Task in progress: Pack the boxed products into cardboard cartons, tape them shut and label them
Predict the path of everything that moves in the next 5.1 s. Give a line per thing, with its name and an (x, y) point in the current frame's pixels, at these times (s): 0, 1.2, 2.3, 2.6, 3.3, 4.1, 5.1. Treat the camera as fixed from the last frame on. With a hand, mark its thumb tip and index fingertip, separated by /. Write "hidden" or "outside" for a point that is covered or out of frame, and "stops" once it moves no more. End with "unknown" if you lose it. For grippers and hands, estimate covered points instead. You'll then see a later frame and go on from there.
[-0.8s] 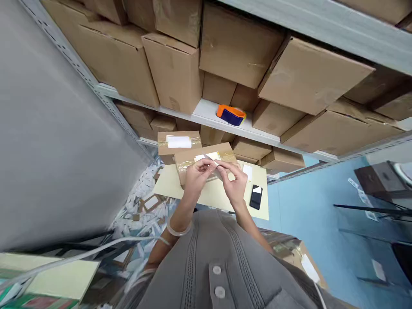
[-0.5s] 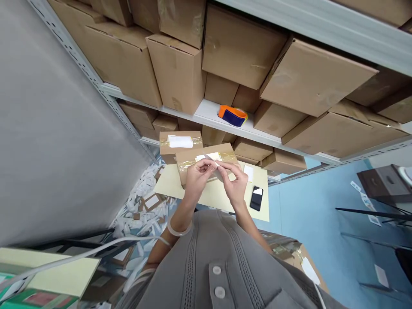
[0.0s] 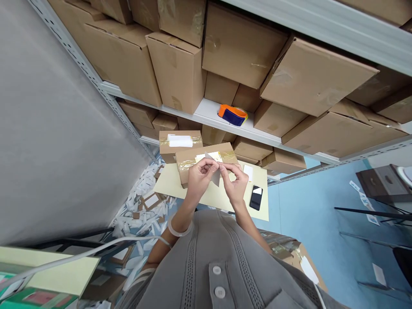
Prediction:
white adhesive label: (216, 173) (213, 163) (221, 164) (226, 158) (223, 153) (205, 161) (215, 178)
label backing paper: hidden hidden (214, 178) (199, 164) (126, 185) hidden hidden
left hand: (219, 165)/(217, 168) (217, 167)/(216, 169) (206, 172)/(200, 174) (187, 171)/(182, 175) (118, 192)/(115, 194) (175, 163)/(185, 168) (203, 176)/(202, 174)
right hand: (222, 168)/(218, 166) (220, 169)/(214, 165) (238, 160)/(235, 163) (244, 158)/(239, 159) (234, 152)/(232, 154) (229, 162)/(220, 164) (222, 170)/(220, 160)

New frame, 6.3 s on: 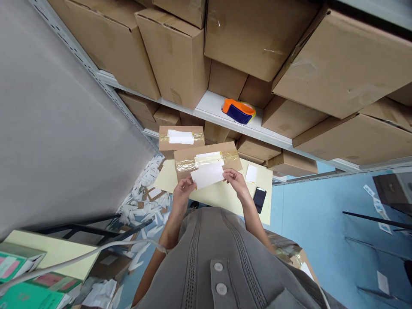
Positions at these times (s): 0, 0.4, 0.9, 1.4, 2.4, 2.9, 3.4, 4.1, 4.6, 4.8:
white adhesive label: (207, 175) (210, 166) (209, 159) (209, 160) (212, 162) (211, 164) (210, 164) (209, 161) stops
left hand: (197, 183)/(190, 185) (199, 173)/(197, 169) (198, 163)/(199, 156) (200, 164)/(201, 155) (206, 165)/(208, 157) (209, 165)/(210, 162) (202, 166)/(200, 160) (207, 173)/(210, 163) (209, 170)/(214, 165) (202, 169)/(206, 164)
right hand: (223, 174)/(223, 174) (223, 170)/(224, 167) (221, 162)/(219, 156) (220, 163)/(218, 156) (222, 165)/(221, 158) (222, 165)/(223, 160) (222, 166)/(220, 158) (225, 163)/(221, 158) (217, 162)/(213, 156) (221, 160)/(219, 155)

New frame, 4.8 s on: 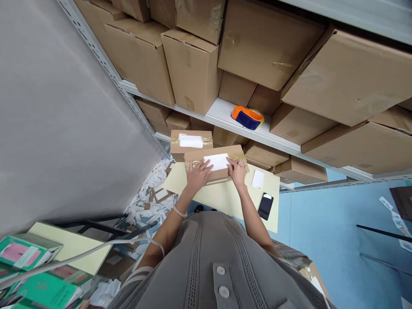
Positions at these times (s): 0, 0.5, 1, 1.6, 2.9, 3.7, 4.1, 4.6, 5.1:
white adhesive label: (216, 162) (218, 164) (216, 167) (186, 115) (189, 120) stops
taped cardboard carton: (216, 165) (216, 165) (215, 170) (189, 129) (190, 141) stops
left hand: (211, 172)/(215, 168) (189, 172)/(183, 162) (186, 176)/(181, 166) (141, 108)/(148, 112) (166, 191)/(165, 187) outside outside outside outside
right hand: (229, 164)/(227, 159) (248, 165)/(251, 163) (251, 172)/(249, 176) (215, 137)/(223, 135) (207, 180)/(214, 170) (154, 272)/(152, 253) outside outside outside/(43, 279)

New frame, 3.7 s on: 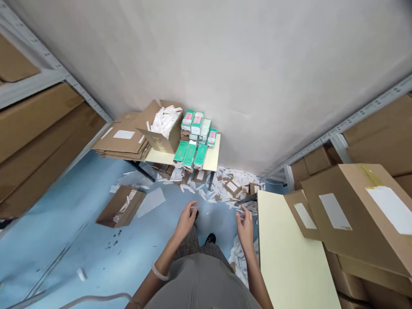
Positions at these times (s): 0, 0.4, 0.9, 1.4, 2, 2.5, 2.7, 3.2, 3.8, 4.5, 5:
green and pink product box: (201, 155) (201, 155) (201, 155) (203, 155) (203, 159) (233, 222) (255, 268) (286, 277) (314, 290) (302, 279) (300, 278)
left hand: (198, 208)/(199, 204) (165, 183)/(169, 180) (163, 156)/(171, 155) (173, 145)/(178, 148) (192, 153)/(199, 155) (233, 209)/(236, 217) (249, 242)/(254, 254) (282, 266)/(292, 267) unknown
right hand: (238, 213)/(240, 206) (196, 180)/(200, 175) (189, 160)/(197, 156) (196, 158)/(206, 151) (193, 158)/(208, 157) (228, 221)/(238, 229) (251, 270)/(251, 270) (293, 283)/(289, 277) (307, 284)/(318, 296) (288, 283)/(303, 278) (298, 281)/(314, 289)

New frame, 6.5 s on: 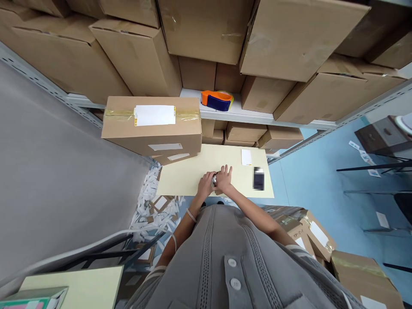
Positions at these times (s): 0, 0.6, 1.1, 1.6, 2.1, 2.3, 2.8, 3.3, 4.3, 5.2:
green and pink product box: (215, 181) (208, 177) (206, 179) (191, 170) (225, 189) stops
white bottle with silver cap: (214, 179) (209, 174) (207, 177) (221, 170) (230, 170) (231, 168) (229, 166) (230, 163) (232, 161) (230, 168)
left hand: (217, 187)/(217, 174) (211, 184)/(210, 168) (208, 185)/(204, 174) (194, 172)/(185, 166) (218, 178)/(214, 156) (227, 173)/(223, 156) (212, 157)/(211, 162) (208, 154)/(211, 160) (215, 167)/(206, 146) (235, 178)/(226, 156)
right hand: (216, 187)/(216, 173) (210, 180)/(210, 169) (208, 184)/(208, 173) (240, 168)/(242, 165) (251, 167)/(245, 169) (250, 168)/(241, 170) (247, 172)/(246, 159) (250, 169)/(251, 156) (258, 159)/(249, 156) (244, 159)/(236, 165)

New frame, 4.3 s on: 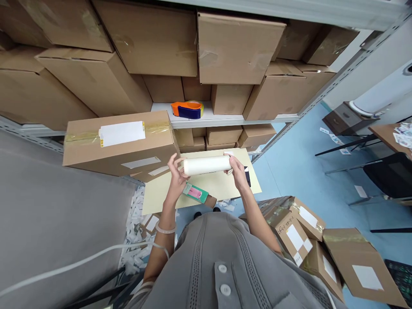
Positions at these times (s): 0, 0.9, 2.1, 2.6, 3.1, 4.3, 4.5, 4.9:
green and pink product box: (196, 193) (196, 193) (196, 193) (196, 193) (194, 191) (201, 181) stops
white bottle with silver cap: (207, 165) (207, 172) (208, 165) (211, 174) (230, 179) (206, 179) (203, 182) (202, 183)
left hand: (188, 173)/(179, 155) (210, 181)/(197, 161) (189, 170)/(190, 165) (202, 176)/(197, 164) (207, 202)/(212, 200) (209, 189)/(204, 175) stops
right hand: (230, 158)/(224, 157) (221, 161)/(215, 167) (236, 162)/(230, 148) (229, 169)/(223, 168) (245, 179)/(241, 178) (203, 181)/(202, 171) (201, 185)/(200, 177) (202, 189)/(201, 180)

